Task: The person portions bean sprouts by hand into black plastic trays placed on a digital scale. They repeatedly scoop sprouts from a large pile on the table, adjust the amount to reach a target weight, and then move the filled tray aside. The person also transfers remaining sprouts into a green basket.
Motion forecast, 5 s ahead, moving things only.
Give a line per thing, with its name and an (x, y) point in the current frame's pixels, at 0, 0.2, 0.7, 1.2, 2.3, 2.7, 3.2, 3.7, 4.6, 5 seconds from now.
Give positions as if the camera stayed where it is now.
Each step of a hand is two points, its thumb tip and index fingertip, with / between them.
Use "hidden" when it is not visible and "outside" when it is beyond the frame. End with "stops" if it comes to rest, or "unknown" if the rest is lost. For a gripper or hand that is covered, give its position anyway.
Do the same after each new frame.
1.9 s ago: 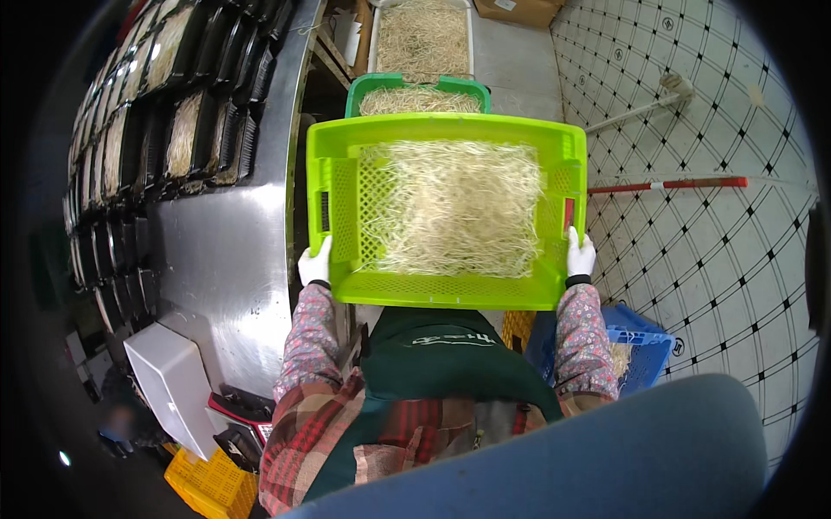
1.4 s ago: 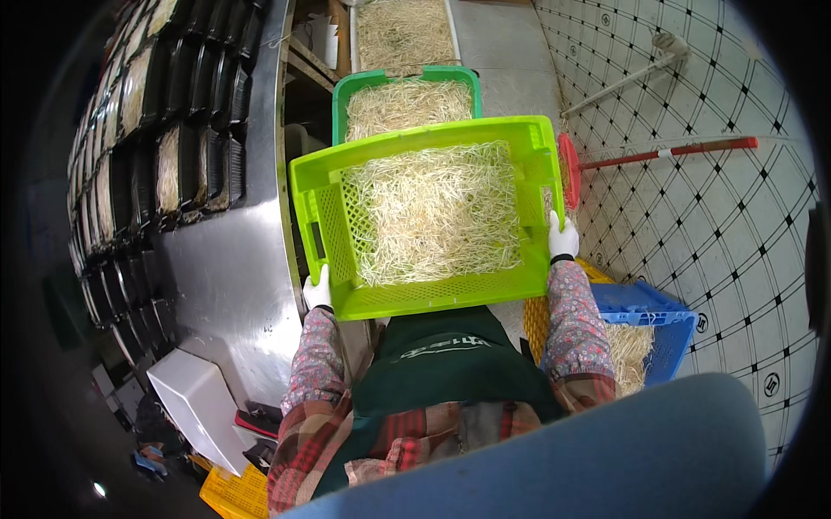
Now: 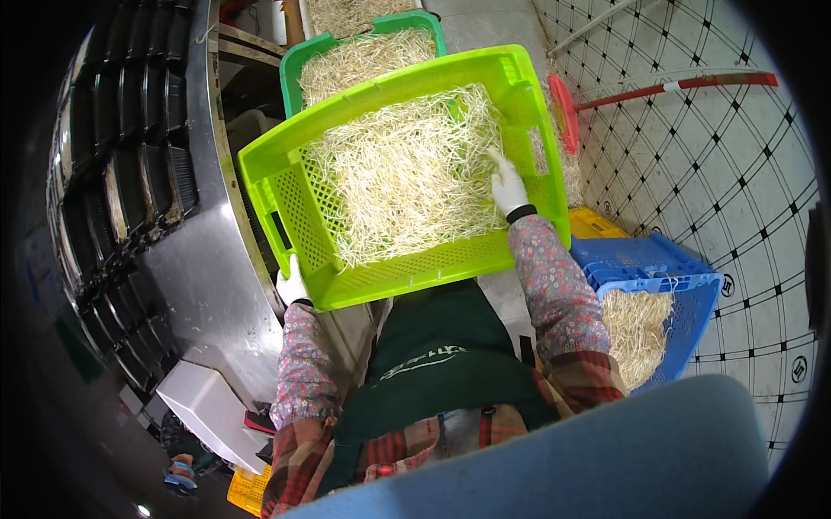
right hand: (495, 176)/(488, 155) (488, 199)/(480, 193) (455, 168)/(447, 146) (438, 191)/(434, 185) (430, 199)/(424, 185) (429, 162)/(431, 164) (437, 148)/(441, 150) (455, 146)/(445, 132) (456, 193)/(449, 171) (482, 175)/(490, 146)

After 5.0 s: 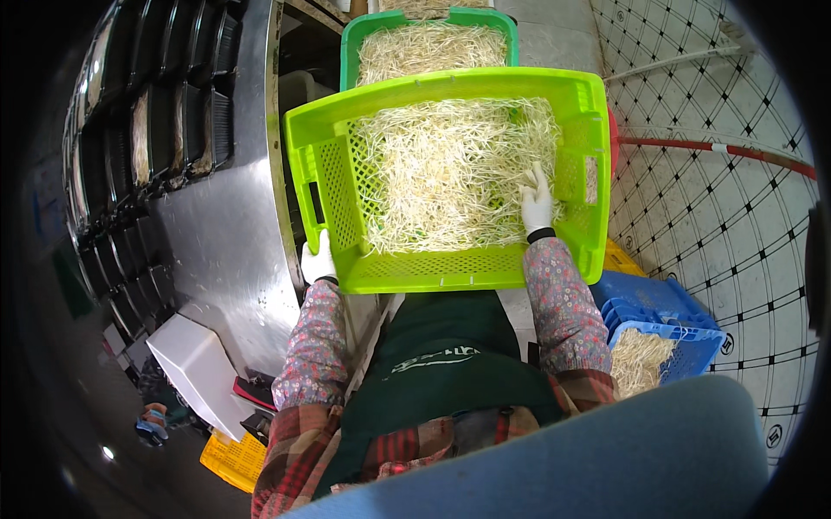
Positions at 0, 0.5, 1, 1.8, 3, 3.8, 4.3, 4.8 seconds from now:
right hand: (525, 188)/(538, 161) (469, 216)/(464, 202) (449, 222)/(449, 220) (460, 216)/(453, 216) (476, 136)/(470, 130) (391, 196)/(390, 174) (431, 158)/(426, 142) (426, 107)/(437, 106)

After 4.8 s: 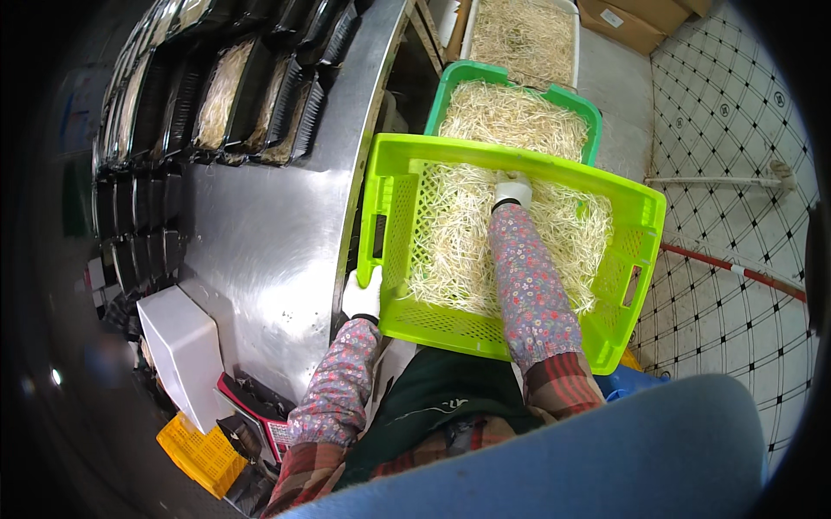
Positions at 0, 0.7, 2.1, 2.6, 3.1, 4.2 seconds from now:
lime green plastic basket: (509, 244) (510, 244) (505, 251) (514, 253) (582, 249) (562, 249)
large pile of bean sprouts: (500, 240) (499, 242) (503, 250) (517, 254) (574, 251) (553, 250)
left hand: (378, 268)/(368, 269) (381, 265)/(369, 267) (381, 264)/(370, 267) (387, 260)/(384, 261) (440, 267)/(437, 263) (420, 264)/(418, 266)
right hand: (498, 172)/(507, 173) (604, 172)/(601, 161) (627, 292)/(643, 288) (645, 292)/(647, 295) (708, 300)/(703, 303) (684, 284)/(679, 291)

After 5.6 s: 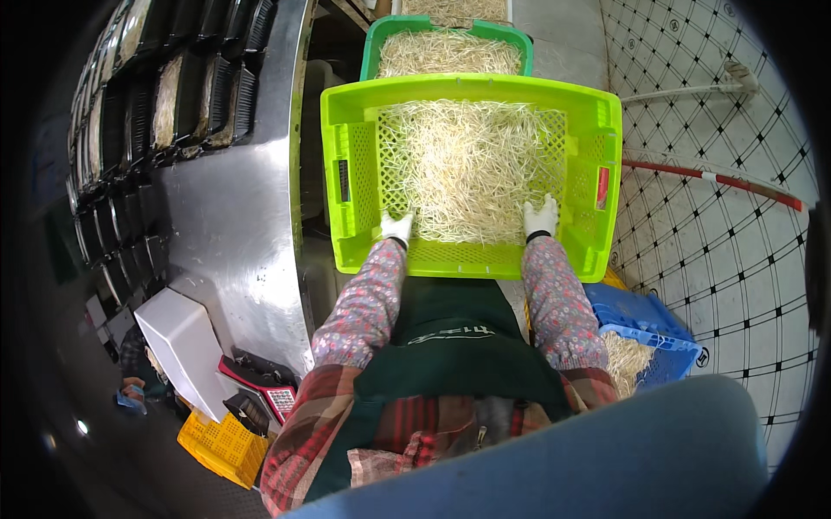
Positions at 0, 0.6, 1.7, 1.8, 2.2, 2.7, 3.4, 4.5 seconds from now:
large pile of bean sprouts: (470, 171) (472, 171) (478, 171) (479, 172) (473, 164) (472, 166) (463, 145) (458, 133)
left hand: (411, 211)/(387, 208) (415, 211)/(397, 212) (418, 212)/(394, 212) (421, 213)/(391, 212) (460, 215)/(449, 211) (461, 238)/(463, 231) (458, 169)/(446, 171) (435, 123)/(439, 123)
right hand: (527, 204)/(549, 193) (463, 216)/(470, 215) (561, 118)/(563, 109) (541, 170)/(555, 162) (485, 219)/(498, 216) (472, 243)/(478, 234) (463, 177)/(484, 169) (459, 123)/(475, 123)

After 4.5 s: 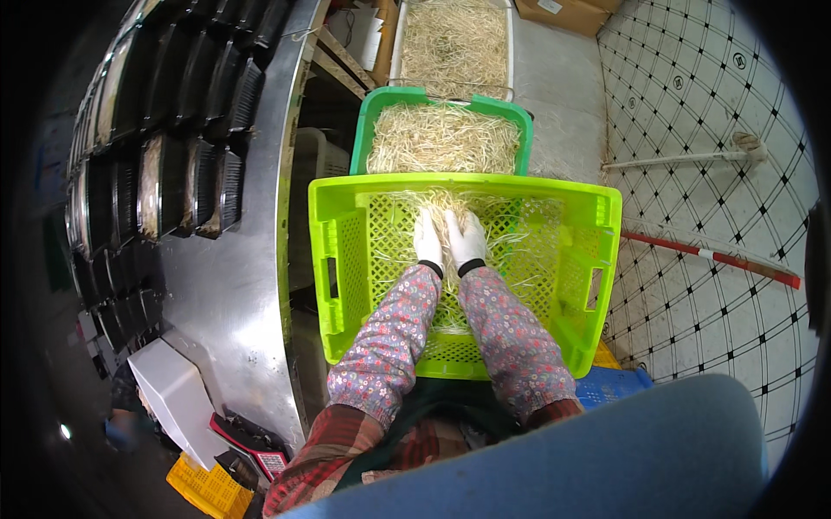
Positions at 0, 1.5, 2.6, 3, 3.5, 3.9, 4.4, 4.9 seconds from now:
lime green plastic basket: (464, 270) (469, 253) (289, 296) stops
large pile of bean sprouts: (448, 221) (248, 322) (224, 356) (219, 300) (200, 350) stops
small bunch of bean sprouts: hidden hidden hidden hidden (192, 383) (247, 393) stops
left hand: (424, 212)/(429, 208) (247, 378)/(255, 365) (275, 403)/(275, 393) (277, 420)/(275, 410) (270, 413)/(267, 401) (268, 418)/(252, 417) (296, 419)/(283, 408) (297, 423)/(284, 414)
right hand: (448, 215)/(466, 210) (506, 326)/(521, 343) (256, 386)/(218, 366) (237, 321)/(212, 317) (191, 363)/(182, 348) (231, 364)/(221, 347) (248, 339)/(237, 332) (254, 370)/(240, 368)

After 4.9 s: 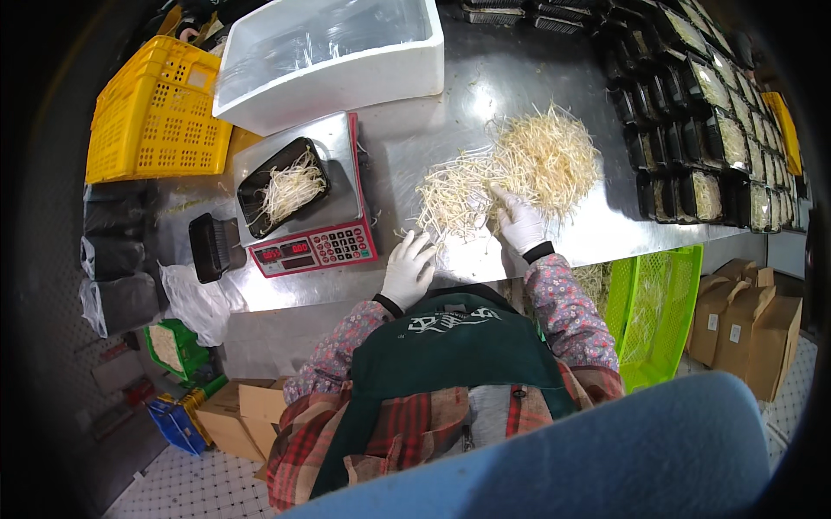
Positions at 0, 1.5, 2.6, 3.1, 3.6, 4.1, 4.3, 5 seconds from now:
small bunch of bean sprouts: (458, 196) (448, 210) (455, 207) (455, 207) (455, 207) (455, 207) (459, 203) (468, 192)
left hand: (430, 268)/(434, 248) (411, 245)/(398, 225) (405, 241)/(398, 225) (407, 239)/(401, 224) (405, 240)/(399, 224) (406, 237)/(398, 222) (422, 222)/(408, 210) (455, 208)/(459, 202)
right hand: (501, 210)/(495, 187) (502, 190)/(512, 166) (526, 197)/(536, 177) (525, 188)/(532, 170) (519, 199)/(515, 178) (545, 192)/(553, 173) (503, 196)/(525, 171) (483, 203)/(490, 185)

